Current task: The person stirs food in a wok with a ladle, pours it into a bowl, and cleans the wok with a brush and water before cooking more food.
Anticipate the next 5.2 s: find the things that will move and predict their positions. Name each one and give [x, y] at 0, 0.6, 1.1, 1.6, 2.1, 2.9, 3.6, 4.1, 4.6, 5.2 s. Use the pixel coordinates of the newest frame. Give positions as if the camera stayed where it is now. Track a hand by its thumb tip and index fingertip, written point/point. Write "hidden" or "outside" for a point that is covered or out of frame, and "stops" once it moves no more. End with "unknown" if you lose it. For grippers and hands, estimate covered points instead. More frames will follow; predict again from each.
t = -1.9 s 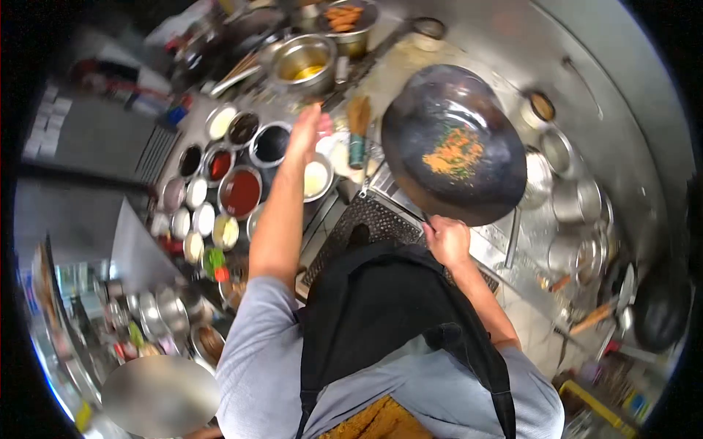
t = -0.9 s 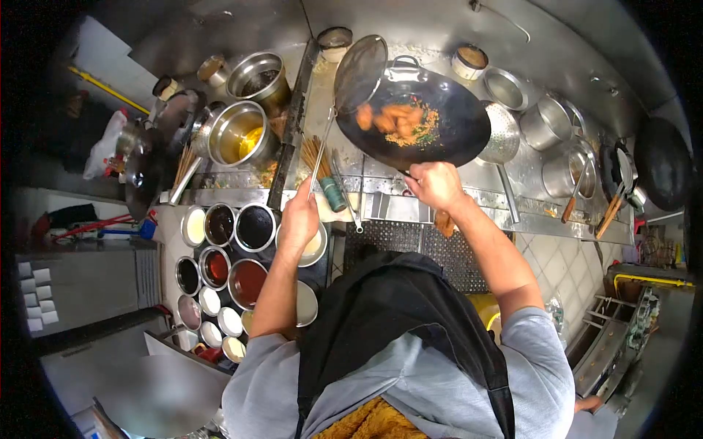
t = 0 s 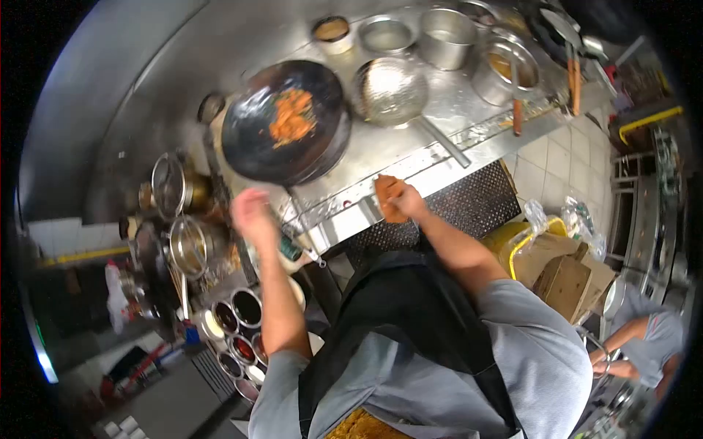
black wok: [283, 121] [283, 121] [283, 121] [277, 128] [299, 149] [284, 132] [286, 135] [287, 136] [288, 134] [288, 140]
batch of fried food pieces: [292, 116] [292, 116] [292, 116] [286, 142] [265, 103] [287, 136] [283, 134] [281, 135] [290, 136] [277, 132]
steel ladle with wooden handle: [514, 79] [521, 70] [282, 126] [246, 190] [254, 199] [271, 207] [276, 199] [268, 214] [275, 214] [272, 210]
orange cloth: [390, 198] [484, 196] [375, 176] [313, 175] [349, 225] [319, 177] [327, 180] [324, 178] [321, 181] [334, 195]
left hand: [260, 197]/[259, 189] [522, 106]/[519, 105] [299, 193]/[282, 177] [245, 260]/[235, 238] [267, 267]/[253, 244] [275, 274]/[264, 250] [280, 262]/[268, 238] [271, 280]/[259, 254] [282, 279]/[268, 254] [284, 271]/[270, 249]
right hand: [388, 197]/[391, 188] [489, 181]/[466, 180] [372, 152]/[362, 170] [308, 169]/[305, 169] [338, 210]/[331, 212] [316, 171]/[313, 174] [323, 176]/[321, 178] [319, 169]/[316, 173] [316, 171]/[314, 174] [326, 188]/[322, 190]

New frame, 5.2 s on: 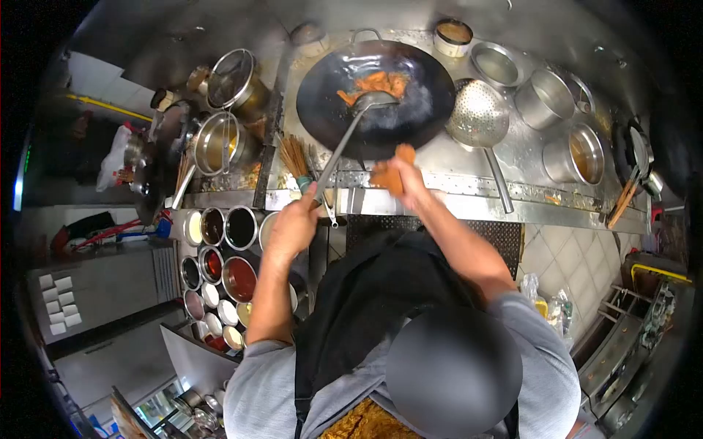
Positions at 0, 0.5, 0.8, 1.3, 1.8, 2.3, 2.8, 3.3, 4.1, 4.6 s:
black wok: [376, 100] [383, 98] [374, 104] [391, 112] [387, 174] [391, 334] [404, 378] [417, 346] [472, 301] [483, 288]
batch of fried food pieces: [376, 87] [383, 85] [378, 99] [381, 107] [345, 185] [352, 414] outside outside stops
steel ladle with wooden handle: [339, 149] [307, 139] [360, 152] [376, 166] [416, 256] [458, 413] outside outside [522, 332] [520, 311]
orange cloth: [393, 170] [407, 177] [401, 179] [424, 192] [473, 207] [467, 260] [468, 304] [473, 275] [500, 263] [527, 246]
left hand: [314, 212]/[312, 184] [299, 213]/[291, 187] [345, 193]/[350, 181] [376, 224]/[371, 201] [464, 305]/[430, 286] [509, 397]/[480, 402] [446, 431]/[437, 434] [459, 422]/[448, 438] [560, 314]/[542, 328] [549, 299]/[529, 303]
right hand: [389, 160]/[383, 160] [403, 168]/[398, 160] [398, 170]/[396, 162] [420, 177]/[411, 177] [462, 198]/[453, 204] [455, 269]/[447, 273] [455, 319]/[447, 318] [463, 288]/[459, 288] [495, 269]/[492, 271] [522, 252]/[517, 254]

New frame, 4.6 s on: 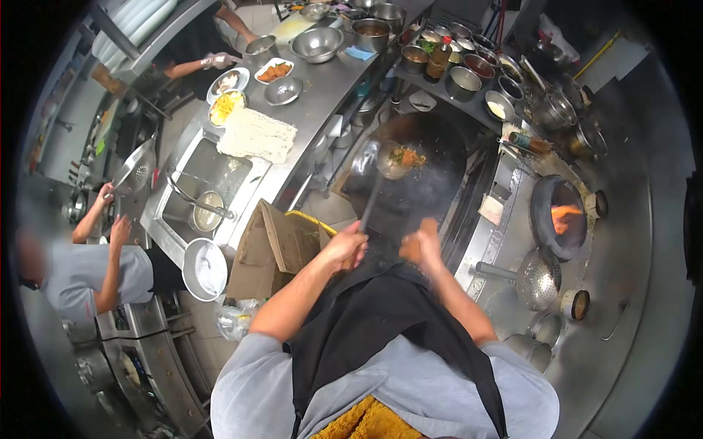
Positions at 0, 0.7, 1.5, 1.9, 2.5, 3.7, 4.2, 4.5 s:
black wok: [409, 176] [441, 171] [566, 201] [567, 215] [563, 217] [550, 195] stops
steel ladle with wooden handle: [373, 198] [305, 146] [269, 82] [270, 80] [267, 81] [461, 65] [582, 210] [565, 261]
orange cloth: [417, 241] [459, 235] [554, 228] [555, 236] [558, 232] [524, 192] [465, 223] [390, 247]
left hand: [366, 235]/[365, 220] [295, 188]/[292, 173] [283, 102]/[271, 96] [283, 100]/[272, 95] [276, 109]/[263, 101] [436, 97]/[439, 90] [558, 185]/[567, 193] [558, 249]/[556, 250]
right hand: [417, 231]/[413, 229] [461, 220]/[454, 221] [563, 220]/[556, 217] [567, 231]/[559, 225] [565, 224]/[560, 219] [532, 189]/[528, 189] [478, 232]/[469, 231] [396, 265]/[396, 260]

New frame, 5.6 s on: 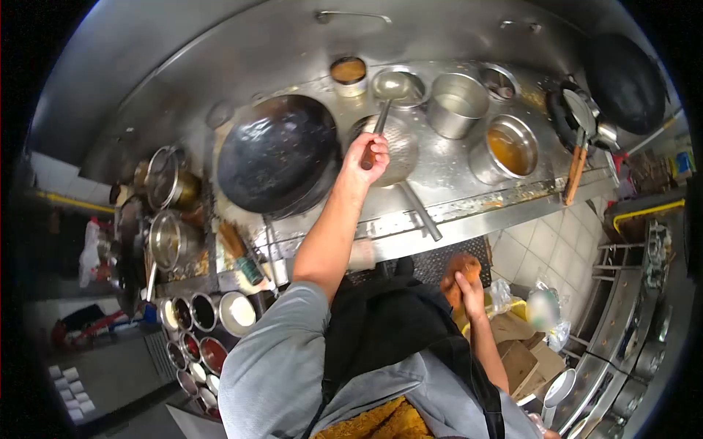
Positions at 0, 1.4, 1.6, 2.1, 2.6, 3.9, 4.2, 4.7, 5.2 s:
steel ladle with wooden handle: [382, 119] [358, 32] [321, 35] [343, 41] [378, 74] [310, 193] [306, 201] [406, 99] [423, 103]
orange cloth: [460, 278] [352, 253] stops
perforated steel skimmer: [387, 150] [386, 155] [387, 155] [385, 156] [386, 156] [390, 114] [385, 140] stops
swivel faucet spout: [358, 14] [351, 14] [367, 27] [366, 21] stops
left hand: [375, 133]/[377, 134] [341, 57]/[332, 39] [290, 73]/[286, 47] [297, 85]/[306, 56] [340, 128]/[340, 100] [318, 248]/[313, 218] [319, 268]/[310, 238] [402, 124]/[400, 120] [411, 116]/[409, 117]
right hand: [458, 273]/[459, 264] [406, 238]/[409, 237] [413, 237]/[416, 236] [416, 233]/[416, 235] [418, 228]/[415, 231] [403, 203]/[406, 188] [397, 212]/[398, 206] [435, 261]/[429, 260] [419, 285]/[415, 287]

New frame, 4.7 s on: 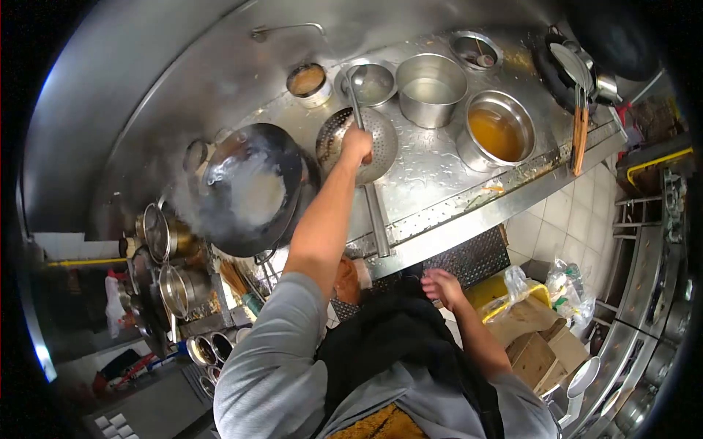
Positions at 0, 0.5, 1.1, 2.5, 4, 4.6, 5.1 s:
steel ladle with wooden handle: [356, 110] [371, 114] [229, 249] [485, 166] stops
bamboo wok brush with green handle: [238, 285] [238, 285] [238, 285] [238, 285] [235, 178] [259, 208] [258, 236]
left hand: [367, 132]/[365, 127] [370, 124]/[368, 126] [242, 284]/[248, 265] [474, 203]/[477, 174] [236, 206]/[231, 188] [245, 237]/[246, 212] [236, 254]/[241, 229]
right hand: [431, 273]/[426, 271] [424, 292]/[422, 293] [366, 257]/[359, 257] [471, 287]/[470, 287] [253, 266]/[257, 264] [259, 262]/[263, 260] [262, 261]/[266, 259]

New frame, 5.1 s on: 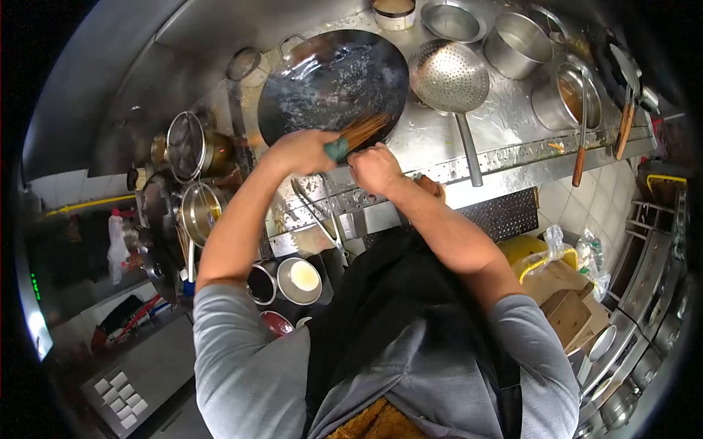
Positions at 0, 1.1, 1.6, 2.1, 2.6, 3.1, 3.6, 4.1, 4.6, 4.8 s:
black wok: [333, 95] [333, 100] [332, 96] [333, 97] [331, 99] [330, 100] [326, 101] [331, 101] [334, 127] [344, 139]
bamboo wok brush with green handle: [355, 137] [341, 117] [363, 130] [366, 118] [353, 114] [315, 138] [322, 151] [245, 69] [205, 171] [220, 242]
left hand: [326, 154]/[332, 126] [334, 131]/[334, 113] [349, 147]/[348, 119] [354, 127]/[350, 98] [343, 124]/[338, 102] [306, 150]/[305, 132] [308, 170]/[308, 153] [267, 88]/[253, 82] [229, 205]/[204, 191] [247, 274]/[221, 261]
right hand: [354, 167]/[358, 165] [357, 167]/[357, 168] [354, 170]/[355, 167] [353, 170]/[356, 168] [350, 171]/[355, 168] [350, 170]/[356, 166] [346, 171]/[353, 167] [350, 169]/[357, 167] [362, 204]/[370, 200] [366, 224]/[378, 219]

